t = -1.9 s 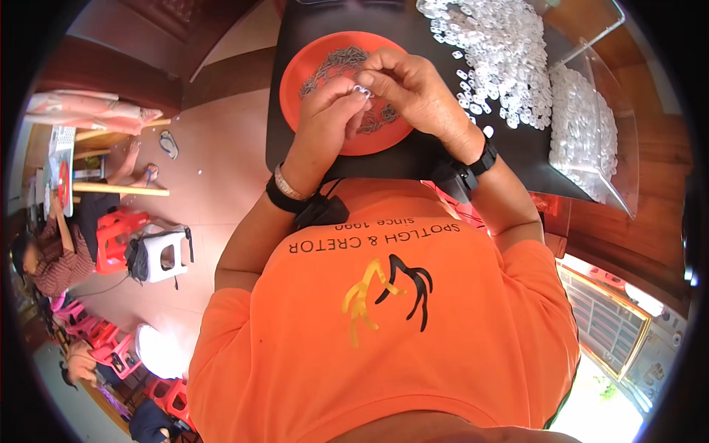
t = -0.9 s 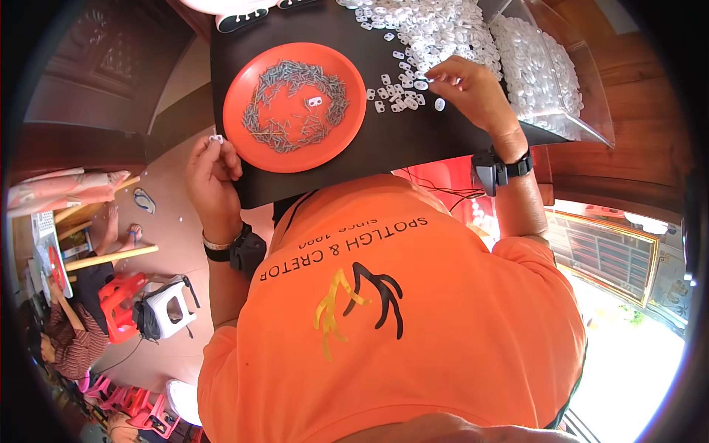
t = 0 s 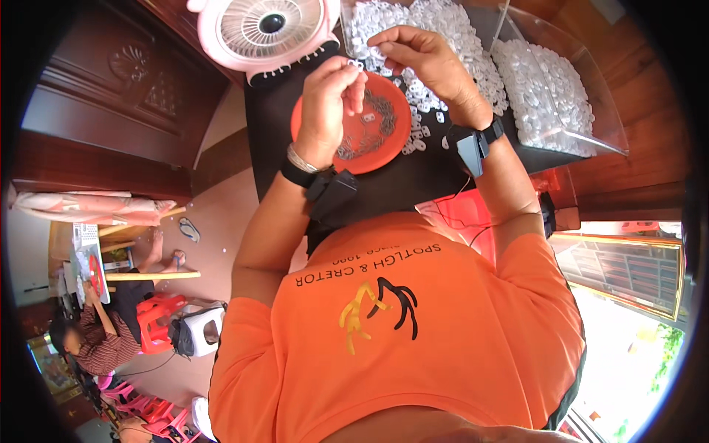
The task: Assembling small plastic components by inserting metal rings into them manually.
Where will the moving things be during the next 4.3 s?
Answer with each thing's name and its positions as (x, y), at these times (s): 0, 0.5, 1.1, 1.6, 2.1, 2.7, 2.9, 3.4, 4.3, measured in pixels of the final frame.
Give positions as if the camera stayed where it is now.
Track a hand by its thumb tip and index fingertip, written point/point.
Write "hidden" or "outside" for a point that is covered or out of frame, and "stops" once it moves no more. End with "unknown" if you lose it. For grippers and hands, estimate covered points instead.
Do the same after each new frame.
white plastic two-hole piece: (356, 64) (354, 79) (353, 81) (353, 84) (348, 76) (348, 81) (348, 83) (350, 84) hidden
white plastic two-hole cap: (374, 51) (357, 67) (359, 69) (352, 77) (348, 74) (348, 79) (348, 81) (350, 82) hidden
left hand: (352, 67)/(361, 79) (350, 79)/(358, 91) (351, 82)/(358, 93) (351, 81)/(360, 91) (340, 81)/(354, 87) (339, 78)/(352, 81) (336, 77)/(348, 84) (337, 79)/(351, 87) (333, 78)/(346, 92)
right hand: (382, 48)/(370, 46) (361, 59)/(352, 61) (364, 62)/(355, 62) (360, 71)/(351, 69) (354, 89)/(343, 69) (348, 97)/(348, 72) (348, 96)/(347, 74) (348, 98)/(347, 79) (402, 34)/(408, 18)

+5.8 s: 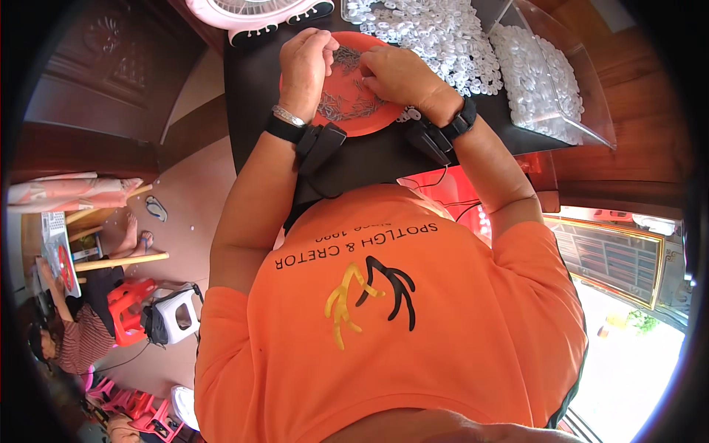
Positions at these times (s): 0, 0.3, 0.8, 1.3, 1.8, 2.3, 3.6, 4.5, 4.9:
white plastic two-hole piece: hidden hidden (340, 35) (329, 35) (332, 36) (348, 43) (361, 54) stops
small metal pin: hidden hidden hidden hidden hidden (354, 40) (359, 52) (361, 54) (357, 49)
left hand: (326, 32)/(336, 45) (327, 33)/(338, 46) (337, 40)/(350, 48) (331, 39)/(339, 47) (333, 36)/(338, 44) (348, 42)/(353, 56) (357, 56)/(358, 68) (359, 60)/(354, 71) (361, 61)/(354, 71)
right hand: (368, 76)/(369, 69) (357, 63)/(350, 55) (352, 38)/(348, 35) (351, 60)/(351, 54) (348, 96)/(353, 92) (367, 47)/(361, 44) (362, 44)/(363, 54) (364, 47)/(367, 57) (364, 50)/(367, 60)

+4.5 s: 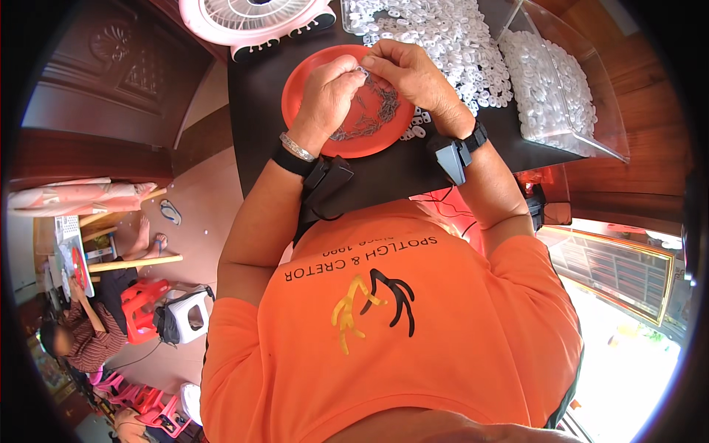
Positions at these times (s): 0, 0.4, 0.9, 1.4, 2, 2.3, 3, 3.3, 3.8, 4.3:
white plastic two-hole piece: (363, 72) (364, 71) (350, 62) (350, 62) (352, 62) (355, 62) (356, 64) (352, 61) (351, 64) (352, 66)
white plastic two-hole cap: hidden hidden hidden (418, 61) (395, 47) (370, 44) (355, 59) (352, 58) (351, 62) (352, 65)
small metal pin: (362, 69) (359, 63) (354, 57) (354, 56) (355, 56) (357, 56) hidden hidden hidden hidden
left hand: (360, 75)/(356, 87) (362, 76)/(356, 86) (349, 65)/(351, 77) (350, 64)/(351, 76) (352, 65)/(353, 76) (353, 65)/(354, 76) (353, 68)/(355, 81) (348, 63)/(357, 75) (342, 61)/(354, 72) (337, 62)/(354, 74)
right hand: (365, 62)/(370, 72) (365, 65)/(369, 74) (436, 34)/(436, 31) (422, 66)/(417, 57) (401, 49)/(396, 42) (378, 43)/(367, 37) (364, 58)/(353, 52) (358, 68)/(349, 55) (353, 77)/(348, 56) (350, 74)/(349, 62)

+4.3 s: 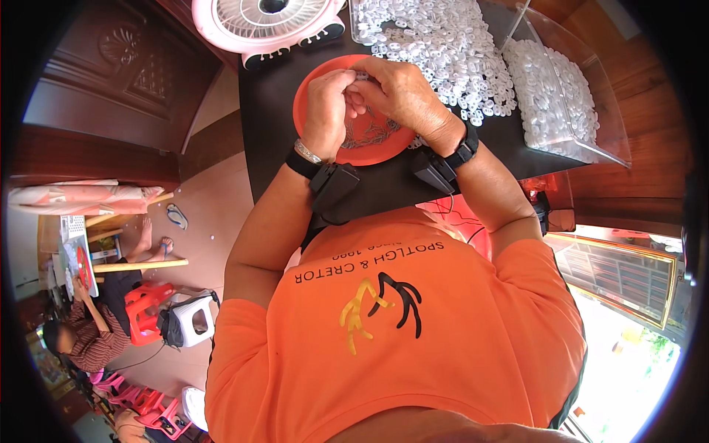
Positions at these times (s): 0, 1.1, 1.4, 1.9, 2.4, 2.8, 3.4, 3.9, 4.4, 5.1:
white plastic two-hole piece: hidden hidden hidden hidden hidden (431, 123) (412, 92) (360, 69) (349, 68) (347, 66)
left hand: (347, 72)/(363, 84) (352, 70)/(367, 82) (351, 70)/(365, 82) (339, 65)/(354, 76) (343, 67)/(354, 72) (329, 63)/(338, 64) (353, 68)/(365, 73) (361, 73)/(371, 81) (347, 70)/(354, 81) (346, 70)/(352, 79)
right hand: (359, 84)/(358, 72) (560, 25)/(570, 14) (450, 73)/(450, 67) (396, 111)/(394, 100) (424, 111)/(425, 103) (440, 125)/(439, 117) (415, 90)/(417, 88) (369, 66)/(369, 67) (371, 97)/(365, 90) (370, 90)/(370, 83)

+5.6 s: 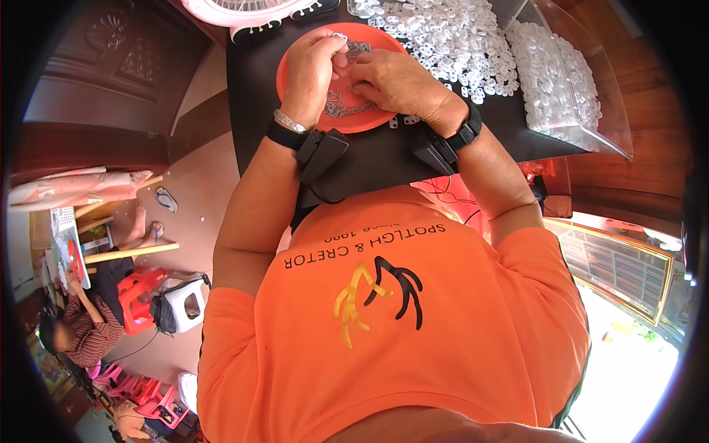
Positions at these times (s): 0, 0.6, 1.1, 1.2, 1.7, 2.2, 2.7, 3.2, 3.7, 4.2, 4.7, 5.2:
white plastic two-hole piece: (340, 37) (338, 35) (332, 33) (331, 33) (328, 32) (347, 40) (361, 45) (365, 48) (367, 51) (368, 54) (359, 48) (357, 44)
left hand: (339, 39)/(345, 49) (336, 39)/(344, 47) (332, 36)/(337, 46) (331, 36)/(336, 45) (327, 34)/(335, 42) (345, 40)/(353, 51) (358, 45)/(363, 59) (363, 50)/(366, 63) unknown
right hand: (361, 89)/(360, 82) (356, 98)/(354, 86) (349, 90)/(343, 83) (353, 88)/(351, 80) (351, 83)/(351, 76) (373, 50)/(361, 43) (375, 34)/(374, 43) (370, 37)/(373, 49) (371, 38)/(372, 48) (368, 44)/(371, 54) (378, 40)/(383, 37) (429, 115)/(430, 106)

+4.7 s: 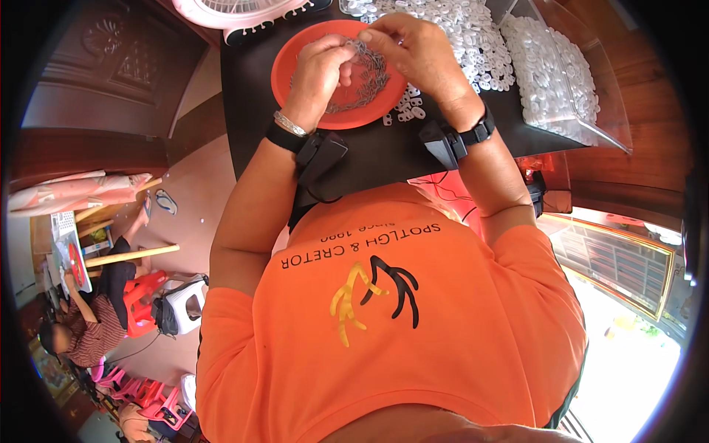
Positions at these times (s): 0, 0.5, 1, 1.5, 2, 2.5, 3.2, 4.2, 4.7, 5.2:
white plastic two-hole cap: hidden (417, 109) (402, 62) (355, 35) (358, 32) (361, 34) (359, 36) (362, 37) (358, 38) (355, 40)
right hand: (369, 38)/(375, 34) (423, 111)/(425, 102) (403, 63)/(400, 58) (360, 30)/(353, 29) (363, 27)/(354, 25) (366, 29)/(358, 27) (366, 33)/(359, 30) (367, 33)/(359, 30) (365, 35)/(358, 34) (361, 36)/(356, 36)

